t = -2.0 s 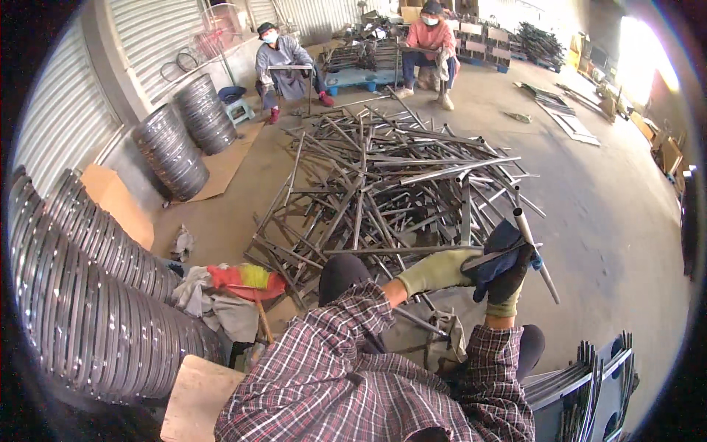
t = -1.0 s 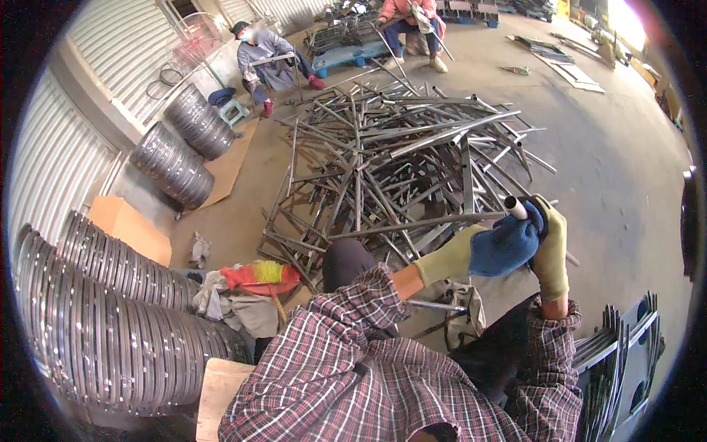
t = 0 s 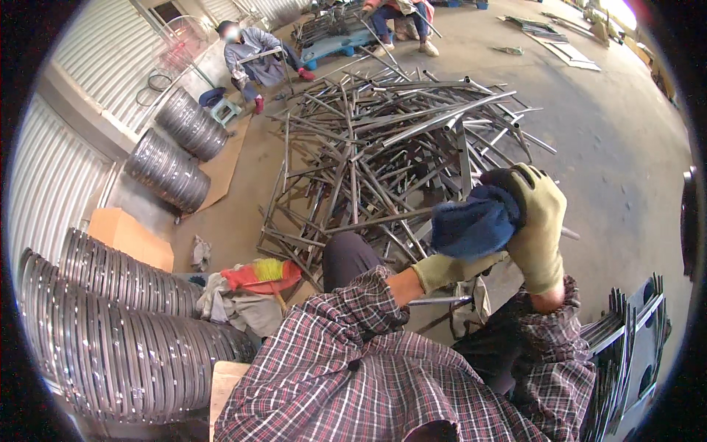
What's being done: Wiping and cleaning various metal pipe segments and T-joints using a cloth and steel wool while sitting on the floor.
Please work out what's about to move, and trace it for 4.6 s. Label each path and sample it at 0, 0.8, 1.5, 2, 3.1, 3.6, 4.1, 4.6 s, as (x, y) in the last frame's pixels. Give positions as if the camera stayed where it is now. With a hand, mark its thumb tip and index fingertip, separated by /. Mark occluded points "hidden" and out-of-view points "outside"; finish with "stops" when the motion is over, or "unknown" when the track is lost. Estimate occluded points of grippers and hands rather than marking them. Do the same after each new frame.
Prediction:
H-shaped metal pipe frame: (486, 252) (464, 259) (478, 253) (474, 253) (276, 291) (322, 256) (385, 179) (395, 181)
blue cloth: (475, 223) (475, 236) (513, 253) (527, 234) (553, 122) (677, 220) (471, 304) (479, 260)
left hand: (499, 262)/(502, 240) (477, 248)/(484, 225) (490, 263)/(497, 248) (490, 261)/(494, 252) (277, 273)/(307, 232) (306, 244)/(341, 221) (366, 153)/(470, 98) (437, 223)/(455, 205)
right hand: (502, 208)/(498, 178) (499, 212)/(494, 169) (525, 234)/(521, 213) (535, 224)/(532, 204) (589, 54)/(558, 4) (681, 209)/(681, 195) (461, 284)/(460, 277) (458, 249)/(466, 227)

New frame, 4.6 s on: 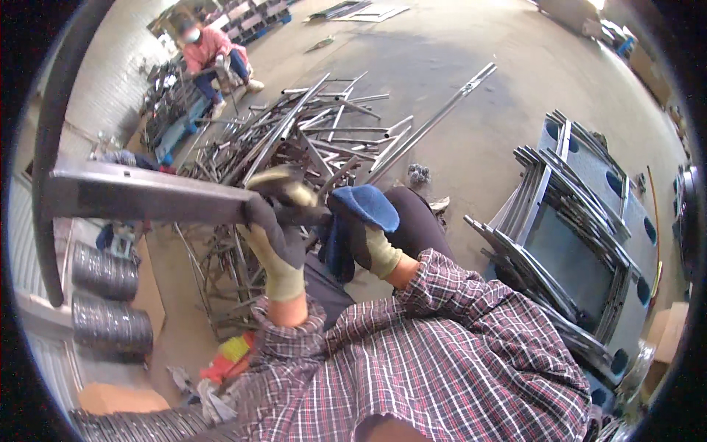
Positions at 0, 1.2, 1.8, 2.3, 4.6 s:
H-shaped metal pipe frame: (237, 206) (250, 247) (225, 267) (217, 283) (194, 223)
blue cloth: (356, 219) (391, 175) (428, 154) (472, 151) (327, 216)
left hand: (254, 206)/(271, 189) (235, 236)/(277, 242) (201, 263)/(244, 268) (190, 278)/(229, 289) (170, 215)/(209, 214)
right hand: (332, 223)/(327, 204) (378, 173)/(373, 171) (432, 147)/(417, 150) (478, 137)/(464, 147) (324, 233)/(319, 206)

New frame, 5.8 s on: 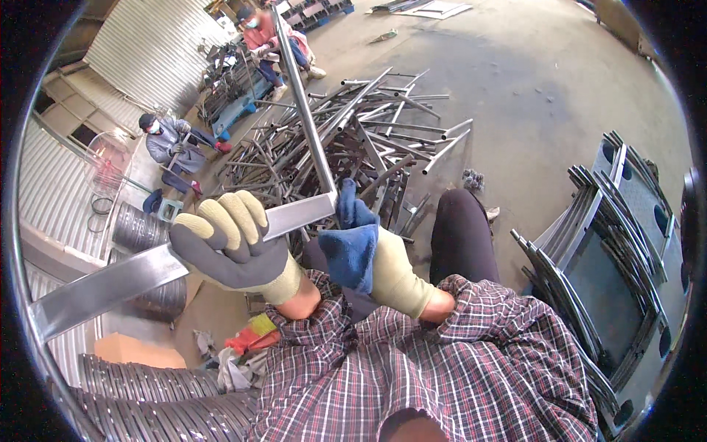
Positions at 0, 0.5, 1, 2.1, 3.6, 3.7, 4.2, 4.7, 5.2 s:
H-shaped metal pipe frame: (210, 245) (220, 243) (230, 237) (296, 211) (262, 255) (259, 252) (264, 229) (274, 222) (266, 226)
blue cloth: (350, 245) (385, 257) (400, 218) (578, 185) (225, 240) (211, 238) (372, 142) (257, 162) (602, 97)
left hand: (172, 236)/(209, 241) (150, 237)/(192, 260) (172, 227)/(210, 249) (264, 205)/(301, 202) (249, 218)/(251, 196) (234, 224)/(236, 199) (280, 213)/(264, 201) (269, 203)/(260, 195) (254, 206)/(258, 201)
right hand: (339, 252)/(338, 227) (353, 305)/(342, 281) (394, 221)/(385, 207) (576, 160)/(570, 171) (229, 206)/(212, 188) (222, 215)/(216, 202) (355, 112)/(328, 96) (239, 179)/(236, 171) (608, 86)/(607, 83)

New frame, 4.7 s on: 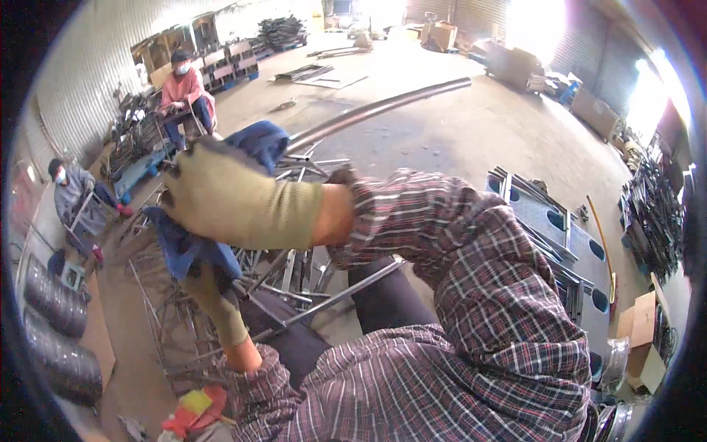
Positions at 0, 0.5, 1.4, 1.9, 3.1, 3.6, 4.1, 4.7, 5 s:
H-shaped metal pipe frame: (215, 271) (207, 275) (232, 272) (239, 253) (233, 267) (249, 279) (307, 382) (289, 334) (217, 280)
blue cloth: (215, 199) (491, 142) (305, 171) (475, 137) (230, 212) (299, 298) (290, 320) (309, 303) (405, 259)
left hand: (201, 254)/(190, 247) (196, 252)/(197, 248) (224, 275)/(238, 259) (232, 260)/(233, 241) (238, 270)/(233, 251) (183, 260)/(188, 232) (238, 258)/(229, 232) (282, 332)/(272, 319) (220, 272)/(218, 262)
right hand: (196, 214)/(193, 206) (497, 133)/(496, 130) (280, 165)/(279, 153) (480, 124)/(472, 135) (220, 243)/(210, 226) (286, 311)/(280, 306) (290, 331)/(282, 324) (318, 308)/(313, 300) (416, 240)/(408, 236)

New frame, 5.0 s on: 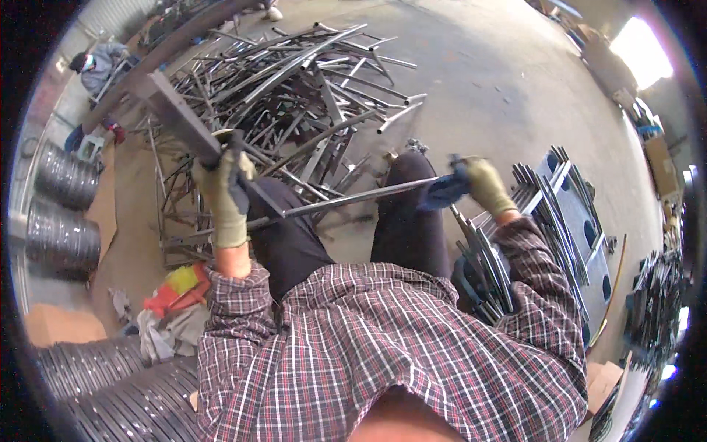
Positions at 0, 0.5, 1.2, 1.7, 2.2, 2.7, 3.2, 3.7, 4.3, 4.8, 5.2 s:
H-shaped metal pipe frame: (226, 160) (305, 80) (482, 141) (507, 149) (529, 210) (521, 208) (521, 207) (514, 195) (547, 231) stops
blue cloth: (444, 190) (354, 175) (426, 190) (472, 232) (480, 260) (477, 250) (469, 242) (465, 231) (457, 236) (379, 189) (361, 231)
left hand: (229, 151)/(231, 140) (200, 71)/(210, 90) (240, 48)/(243, 63) (484, 94)/(488, 113) (372, 127)/(382, 129) (365, 131)/(376, 134) (364, 135)/(374, 139) (360, 140)/(373, 143) (340, 150)/(353, 150) (366, 200)/(366, 200) (355, 217)/(358, 213)
right hand: (463, 174)/(456, 167) (347, 173)/(342, 175) (412, 205)/(419, 204) (474, 227)/(481, 217) (493, 256)/(497, 255) (494, 247)/(488, 245) (490, 235)/(483, 235) (490, 227)/(481, 224) (470, 221)/(460, 221) (381, 199)/(383, 191) (364, 231)/(368, 231)

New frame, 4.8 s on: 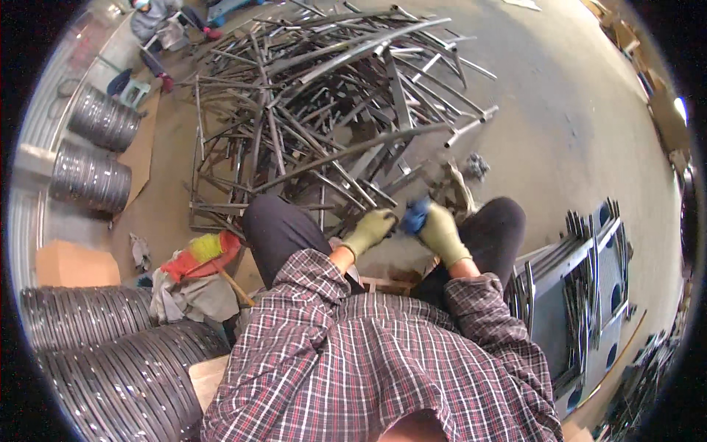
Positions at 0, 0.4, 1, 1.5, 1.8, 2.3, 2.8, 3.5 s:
blue cloth: (415, 217) (390, 253) (396, 256) (398, 256) (399, 257) (408, 252) (401, 262) (397, 259)
H-shaped metal pipe frame: (257, 141) (257, 141) (257, 141) (257, 141) (257, 141) (257, 141) (249, 131) (237, 113)
left hand: (398, 220)/(397, 218) (384, 235)/(387, 230) (387, 241)/(389, 235) (387, 241)/(388, 237) (392, 236)/(392, 233) (322, 172)/(325, 153) (251, 162)/(243, 163) (236, 148)/(231, 154)
right hand: (417, 228)/(419, 219) (394, 254)/(397, 252) (396, 257)/(401, 254) (397, 258)/(403, 254) (396, 257)/(401, 254) (403, 255)/(405, 252) (398, 265)/(400, 262) (392, 260)/(395, 258)

